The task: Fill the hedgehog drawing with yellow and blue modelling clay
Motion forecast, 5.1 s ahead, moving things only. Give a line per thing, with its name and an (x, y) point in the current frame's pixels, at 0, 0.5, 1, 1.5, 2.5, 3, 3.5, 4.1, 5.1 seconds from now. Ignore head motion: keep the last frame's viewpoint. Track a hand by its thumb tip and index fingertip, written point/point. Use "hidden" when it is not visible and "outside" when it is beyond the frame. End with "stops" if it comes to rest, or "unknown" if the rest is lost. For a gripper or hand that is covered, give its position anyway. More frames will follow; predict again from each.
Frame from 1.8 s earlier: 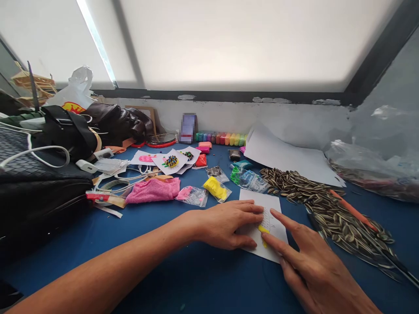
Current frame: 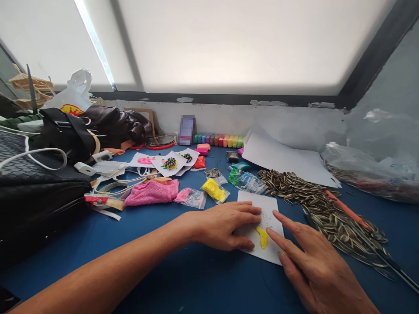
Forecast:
hedgehog drawing paper with yellow clay: (261, 225) (262, 228) (262, 232) (259, 243) (265, 258) (266, 252) stops
left hand: (253, 252)/(266, 225) (238, 211)/(244, 204) (239, 214)/(244, 204) (244, 210)/(253, 211) (240, 231)/(238, 228) (240, 223)/(239, 223) (256, 278)/(270, 235) (259, 285)/(270, 223) (271, 274)/(275, 223)
right hand: (283, 250)/(266, 230) (304, 240)/(282, 214) (304, 242)/(280, 217) (300, 251)/(288, 252) (284, 256)/(268, 250) (285, 253)/(268, 247) (285, 253)/(268, 244) (291, 253)/(281, 258) (290, 245)/(302, 276)

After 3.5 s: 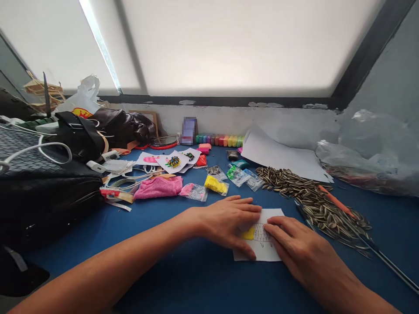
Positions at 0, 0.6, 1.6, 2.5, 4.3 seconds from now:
left hand: (252, 258)/(266, 223) (255, 264)/(265, 213) (264, 251)/(269, 210) (295, 251)/(273, 245) (274, 227)/(272, 243)
right hand: (277, 236)/(263, 231) (282, 236)/(274, 241) (281, 228)/(291, 254) (268, 242)/(266, 267) (275, 233)/(272, 256)

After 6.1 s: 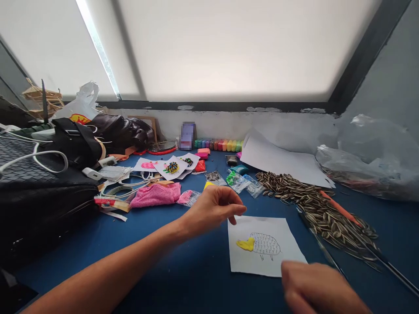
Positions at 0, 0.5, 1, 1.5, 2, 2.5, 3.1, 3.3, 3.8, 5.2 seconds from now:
hedgehog drawing paper with yellow clay: (264, 247) (267, 246) (264, 251) (268, 230) (278, 265) (303, 219) (269, 231) (271, 235) (268, 241) (264, 237)
left hand: (249, 210)/(244, 214) (246, 265)/(258, 222) (235, 230)/(236, 225) (247, 212)/(250, 206) (238, 196)/(246, 194) (293, 294)/outside (242, 216)/(247, 209) (247, 247)/(254, 212) (239, 220)/(250, 217) (256, 261)/(257, 216)

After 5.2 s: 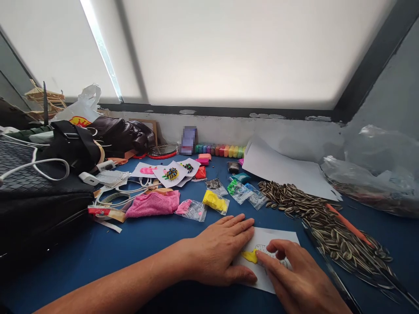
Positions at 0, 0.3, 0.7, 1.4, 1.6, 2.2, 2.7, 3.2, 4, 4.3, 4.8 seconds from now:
right hand: (272, 270)/(257, 255) (267, 269)/(253, 252) (267, 267)/(253, 251) (269, 267)/(255, 248) (275, 266)/(259, 250) (270, 270)/(255, 254) (269, 269)/(255, 249) (267, 271)/(250, 253) (267, 260)/(246, 251) (264, 260)/(245, 252) (260, 259)/(243, 254)

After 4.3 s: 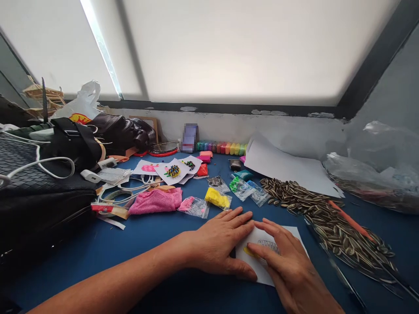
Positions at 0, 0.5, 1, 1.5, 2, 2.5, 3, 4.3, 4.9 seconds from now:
right hand: (267, 255)/(248, 248) (264, 255)/(246, 250) (273, 258)/(248, 249) (279, 273)/(250, 261) (279, 270)/(252, 256) (271, 274)/(252, 256) (272, 270)/(256, 257) (269, 263)/(255, 245) (289, 248)/(271, 233)

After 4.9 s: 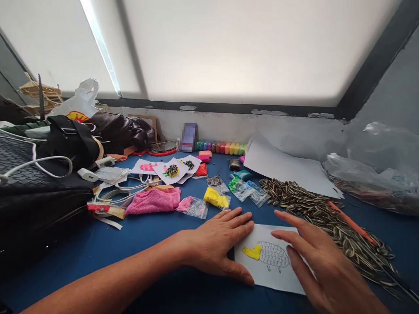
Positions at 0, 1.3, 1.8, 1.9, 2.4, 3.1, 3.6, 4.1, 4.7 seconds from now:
hedgehog drawing paper with yellow clay: (270, 256) (270, 256) (270, 256) (270, 256) (270, 256) (270, 256) (270, 256) (268, 255) (264, 278)
right hand: (289, 250)/(271, 234) (280, 250)/(258, 242) (281, 261)/(258, 249) (283, 262)/(259, 249) (281, 260)/(257, 243) (282, 261)/(256, 242) (278, 261)/(253, 248) (278, 249)/(268, 222) (277, 252)/(274, 247)

